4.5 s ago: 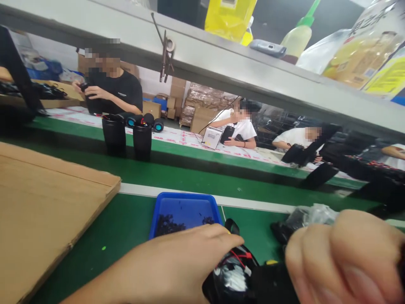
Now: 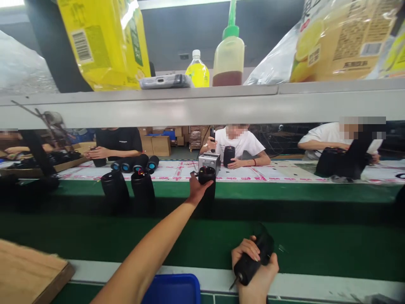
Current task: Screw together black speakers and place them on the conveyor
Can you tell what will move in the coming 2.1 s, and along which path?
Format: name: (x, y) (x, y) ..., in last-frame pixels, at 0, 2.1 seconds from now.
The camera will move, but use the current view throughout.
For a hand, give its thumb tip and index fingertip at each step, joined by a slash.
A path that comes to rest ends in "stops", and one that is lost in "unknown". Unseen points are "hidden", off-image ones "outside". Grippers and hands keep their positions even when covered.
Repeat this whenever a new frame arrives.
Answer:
right hand: (272, 249)/(258, 240) (237, 238)/(241, 245)

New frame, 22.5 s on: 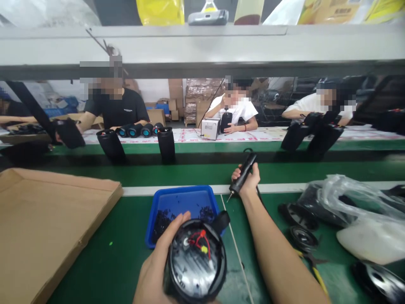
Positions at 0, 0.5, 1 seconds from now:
black cylindrical speaker: (195, 260) (205, 174) (208, 144)
right hand: (255, 161)/(241, 163) (251, 171)/(239, 169) (254, 174)/(242, 170)

